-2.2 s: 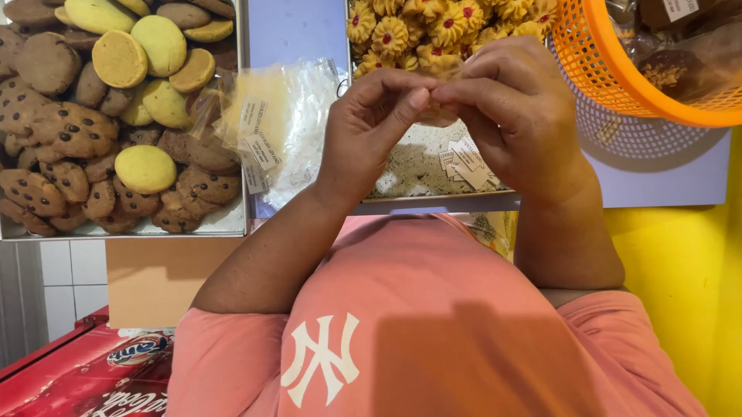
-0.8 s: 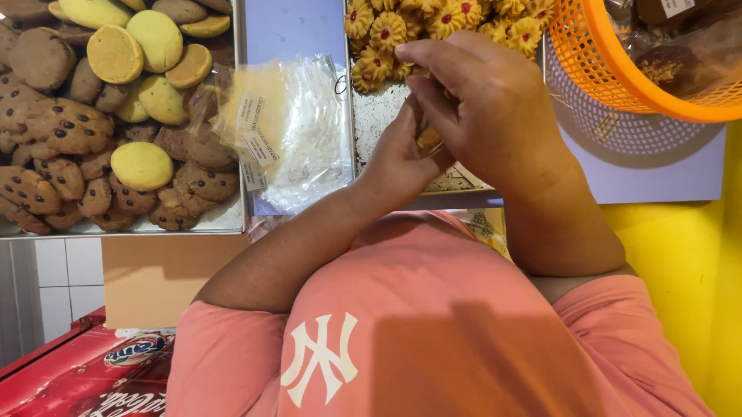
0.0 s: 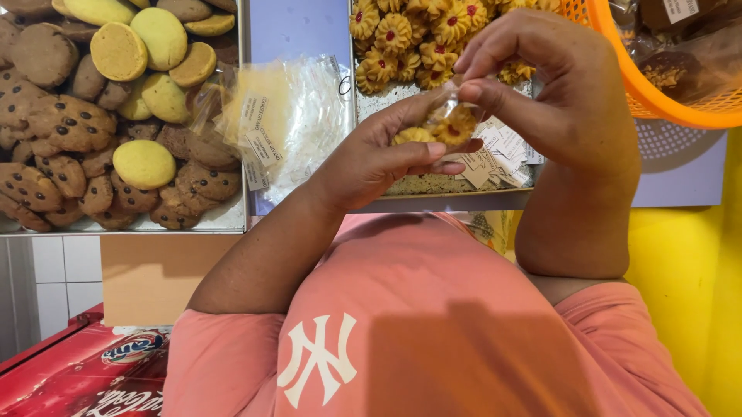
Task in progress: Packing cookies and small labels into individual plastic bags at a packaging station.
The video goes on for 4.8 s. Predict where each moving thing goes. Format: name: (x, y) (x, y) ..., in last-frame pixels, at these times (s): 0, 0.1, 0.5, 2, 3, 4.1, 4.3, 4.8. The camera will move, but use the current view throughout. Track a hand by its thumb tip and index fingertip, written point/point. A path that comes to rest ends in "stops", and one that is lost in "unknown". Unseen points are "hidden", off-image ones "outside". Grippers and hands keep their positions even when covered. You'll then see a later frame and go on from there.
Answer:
clear plastic bag of flower cookies: (443, 122) (445, 117) (446, 113) (442, 115) (443, 114) (434, 103) (435, 100) (430, 80)
left hand: (442, 150)/(462, 90) (446, 147)/(470, 89) (426, 108)/(466, 85) (451, 155)/(458, 84) (455, 155)/(469, 76) (391, 90)/(458, 127) (394, 96)/(433, 72) (395, 91)/(398, 52)
right hand: (455, 84)/(478, 85) (477, 67)/(476, 60) (477, 82)/(476, 78) (460, 93)/(445, 76) (467, 96)/(481, 45) (469, 104)/(474, 86) (477, 108)/(483, 95) (482, 147)/(485, 131)

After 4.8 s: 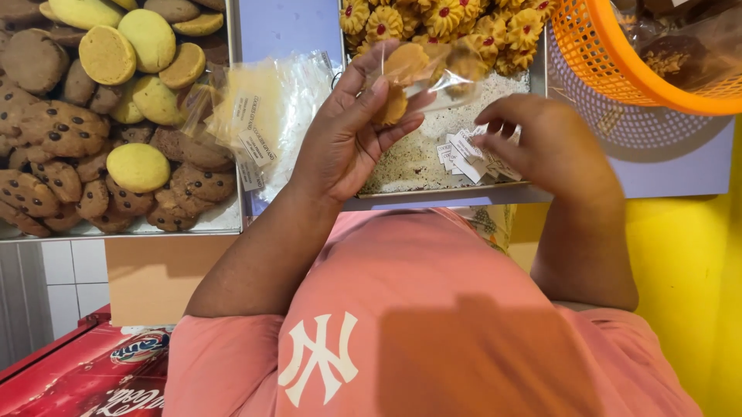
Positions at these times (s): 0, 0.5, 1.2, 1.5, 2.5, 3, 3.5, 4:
clear plastic bag of flower cookies: (422, 74) (416, 71) (427, 83) (435, 93) (417, 93) (407, 96) (409, 98) (409, 104)
small white printed label: hidden (463, 152) (519, 108) (486, 93) (421, 91) (400, 93) (396, 100) (399, 103)
left hand: (386, 87)/(389, 46) (397, 92)/(386, 43) (411, 110)/(403, 58) (422, 120)/(415, 71) (403, 105)/(410, 65) (401, 107)/(402, 67) (403, 111)/(400, 76) (408, 109)/(403, 73)
right hand: (479, 141)/(482, 125) (474, 158)/(475, 152) (536, 103)/(535, 90) (508, 91)/(512, 67) (471, 73)/(481, 48) (453, 108)/(444, 58) (440, 163)/(452, 112) (441, 150)/(450, 130)

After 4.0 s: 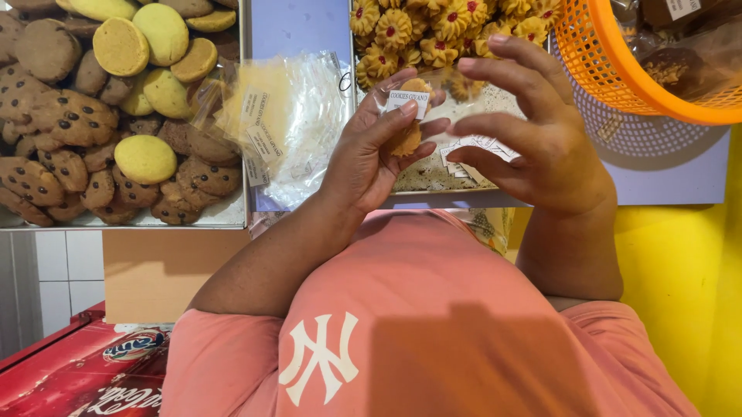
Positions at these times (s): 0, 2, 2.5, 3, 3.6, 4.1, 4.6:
clear plastic bag of flower cookies: (417, 104) hidden hidden hidden hidden outside outside
left hand: (416, 108)/(412, 74) (414, 123)/(425, 92) (414, 122)/(426, 92) (388, 93)/(400, 125) (399, 111)/(405, 94) (319, 127)/(312, 92) (307, 102)/(306, 99)

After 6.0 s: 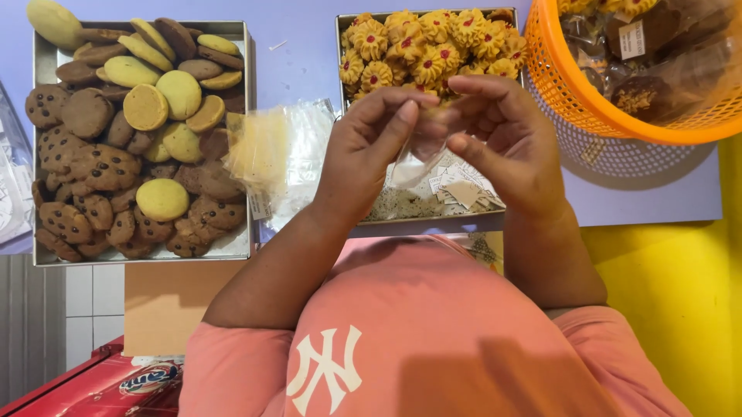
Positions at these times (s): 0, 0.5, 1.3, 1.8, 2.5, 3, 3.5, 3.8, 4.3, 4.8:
small clear plastic bag: (427, 141) (445, 95) (423, 148) (445, 133) (450, 112) (446, 120) (449, 114) (452, 113) (447, 122) (412, 152)
left hand: (413, 109)/(432, 103) (440, 124)/(440, 62) (432, 160)/(412, 168) (400, 120)/(419, 109) (407, 129)/(415, 105) (404, 130)/(411, 117) (408, 133)/(417, 127) (409, 131)/(416, 129) (413, 135)/(421, 119) (398, 119)/(426, 118)
right hand: (449, 142)/(455, 86) (485, 99)/(511, 78) (430, 163)/(420, 151) (445, 138)/(452, 138) (454, 143)/(444, 121) (451, 149)/(439, 130) (457, 129)/(441, 119) (480, 115)/(475, 112) (442, 152)/(433, 135) (429, 168)/(406, 133)

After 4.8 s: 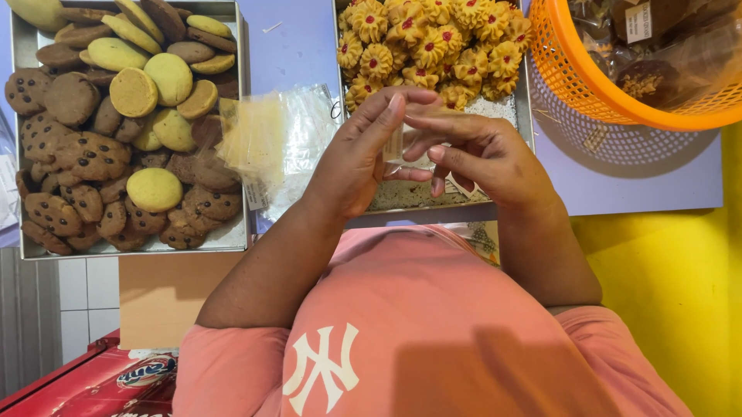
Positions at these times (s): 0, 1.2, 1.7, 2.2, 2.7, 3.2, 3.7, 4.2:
small clear plastic bag: (415, 137) (390, 117) (397, 121) (401, 117) (399, 101) (407, 102) (410, 114) (400, 110)
flower-shaped jam cookie: hidden (482, 79) (479, 74) (484, 66) (477, 87) (433, 102) (411, 111) (393, 114)
left hand: (400, 102)/(429, 101) (346, 85)/(366, 82) (352, 84)/(375, 80) (355, 83)/(378, 77) (359, 81)/(370, 69) (360, 88)/(391, 76) (370, 94)/(409, 74) (359, 87)/(402, 71)
right hand: (432, 154)/(408, 118) (498, 82)/(472, 56) (490, 85)/(473, 60) (488, 71)/(483, 51) (507, 79)/(498, 57) (455, 93)/(463, 82) (434, 98)/(433, 91) (446, 113)/(433, 69)

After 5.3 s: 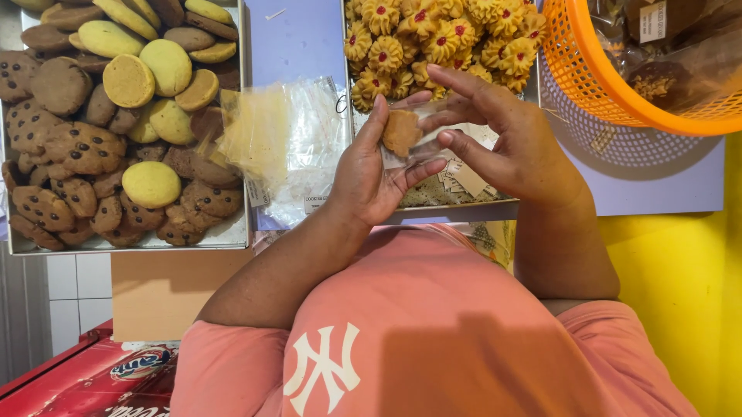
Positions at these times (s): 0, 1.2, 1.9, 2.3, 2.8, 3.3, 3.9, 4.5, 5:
small clear plastic bag: (410, 132) (377, 97) (398, 110) (398, 119) (399, 121) (403, 117) (418, 102) (409, 108) (414, 108)
flower-shaped jam cookie: (400, 131) (353, 104) (377, 115) (382, 122) (382, 123) (386, 115) (396, 96) (386, 112) (380, 108)
flower-shaped jam cookie: hidden (459, 101) (468, 98) (429, 124) (408, 133) (406, 127) (427, 113) (417, 126) (407, 130)
left hand: (382, 97)/(427, 97) (320, 73)/(377, 60) (347, 82)/(400, 72) (352, 87)/(401, 80) (355, 85)/(404, 81) (357, 85)/(406, 78) (398, 104)/(412, 81) (411, 120)/(410, 77) (397, 115)/(418, 98)
right hand: (439, 138)/(434, 70) (465, 101)/(456, 89) (486, 93)/(480, 61) (441, 116)/(450, 103) (427, 122)/(425, 108) (422, 118)/(412, 99) (440, 108)/(443, 93) (432, 123)/(424, 113) (507, 83)/(488, 67)

